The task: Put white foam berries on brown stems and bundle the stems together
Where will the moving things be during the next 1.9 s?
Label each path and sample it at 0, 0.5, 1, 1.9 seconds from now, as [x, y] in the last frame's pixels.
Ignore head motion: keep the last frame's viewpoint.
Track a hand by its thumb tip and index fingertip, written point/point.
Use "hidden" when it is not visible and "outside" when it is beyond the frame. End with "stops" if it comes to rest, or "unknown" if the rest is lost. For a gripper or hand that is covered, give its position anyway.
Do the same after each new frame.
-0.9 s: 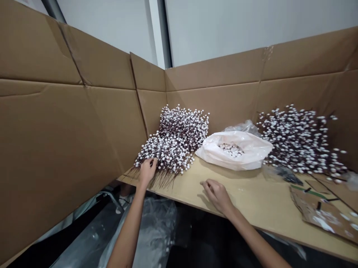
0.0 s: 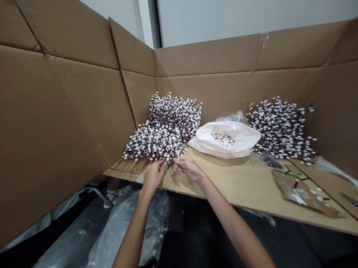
bunch of brown stems with white berries: [167, 149] [175, 153] [207, 151] [217, 153]
left hand: [167, 163]/[168, 166] [185, 170]/[183, 176] [208, 181]/[205, 180] [222, 188]/[223, 189]
right hand: [174, 162]/[176, 167] [183, 175]/[183, 173] [220, 182]/[220, 182] [217, 177]/[220, 182]

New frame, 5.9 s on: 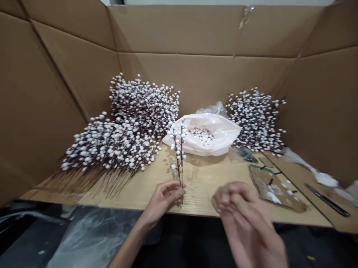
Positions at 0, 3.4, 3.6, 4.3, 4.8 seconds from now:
right hand: [237, 201]/[229, 194] [144, 184]/[143, 189] [110, 176]/[107, 179] [105, 159]/[107, 158] [180, 168]/[186, 163]

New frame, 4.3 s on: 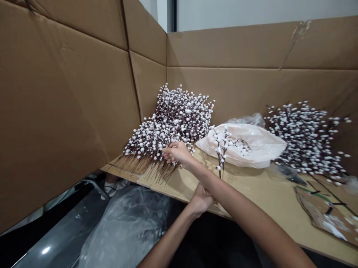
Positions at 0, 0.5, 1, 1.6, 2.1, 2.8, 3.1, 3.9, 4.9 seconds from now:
bunch of brown stems with white berries: [220, 153] [221, 158] [226, 157] [247, 147] [253, 142] [259, 138] [261, 134] [262, 135] [231, 149]
left hand: [225, 190]/[222, 185] [230, 194]/[228, 189] [231, 193]/[233, 190] [223, 186]/[216, 181] [219, 198]/[211, 192] [233, 212]/[220, 208] [235, 215]/[234, 215] [236, 212]/[239, 218] [237, 197]/[234, 199]
right hand: [162, 151]/[166, 151] [234, 169]/[236, 167] [223, 182]/[225, 179] [235, 176]/[237, 180] [239, 179]/[241, 182] [241, 187]/[242, 188] [243, 191]/[242, 190] [245, 191]/[244, 192] [226, 178]/[231, 183]

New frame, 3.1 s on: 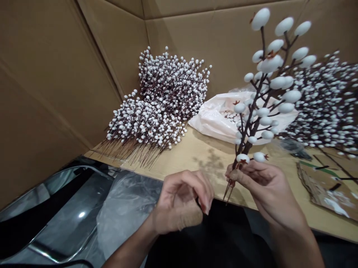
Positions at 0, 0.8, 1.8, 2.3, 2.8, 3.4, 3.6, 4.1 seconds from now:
bunch of brown stems with white berries: [264, 95] [265, 94] [222, 124] [233, 104] [232, 111] [260, 107] [242, 110] [233, 111]
left hand: [205, 216]/[205, 213] [207, 211]/[212, 218] [224, 180]/[222, 181] [230, 157]/[220, 159] [229, 161]/[223, 163] [247, 161]/[241, 162] [237, 160]/[226, 164] [220, 155]/[215, 161]
right hand: [229, 175]/[230, 173] [231, 176]/[232, 176] [212, 160]/[219, 164] [225, 146]/[227, 147] [224, 149]/[222, 148] [241, 147]/[241, 147] [228, 149]/[235, 153] [223, 149]/[222, 150]

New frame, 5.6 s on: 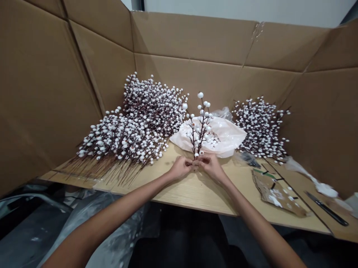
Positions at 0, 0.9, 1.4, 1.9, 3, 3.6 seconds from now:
bunch of brown stems with white berries: [197, 128] [202, 129] [204, 130] [201, 132] [202, 134] [201, 129]
right hand: [197, 162]/[194, 164] [167, 173]/[167, 173] [104, 152]/[108, 157] [193, 149]/[194, 149] [200, 163]/[200, 161] [199, 164]/[201, 164]

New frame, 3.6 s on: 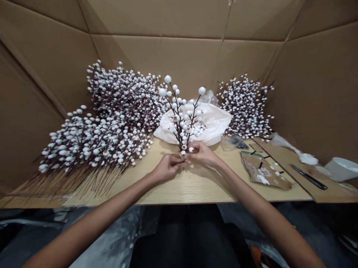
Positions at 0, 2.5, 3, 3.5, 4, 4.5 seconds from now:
bunch of brown stems with white berries: [181, 119] hidden hidden [180, 115] [180, 126] [182, 127]
right hand: [183, 158]/[185, 158] [71, 170]/[67, 174] [68, 164]/[64, 163] [134, 148]/[143, 141] [185, 154]/[188, 151] [185, 154]/[189, 151]

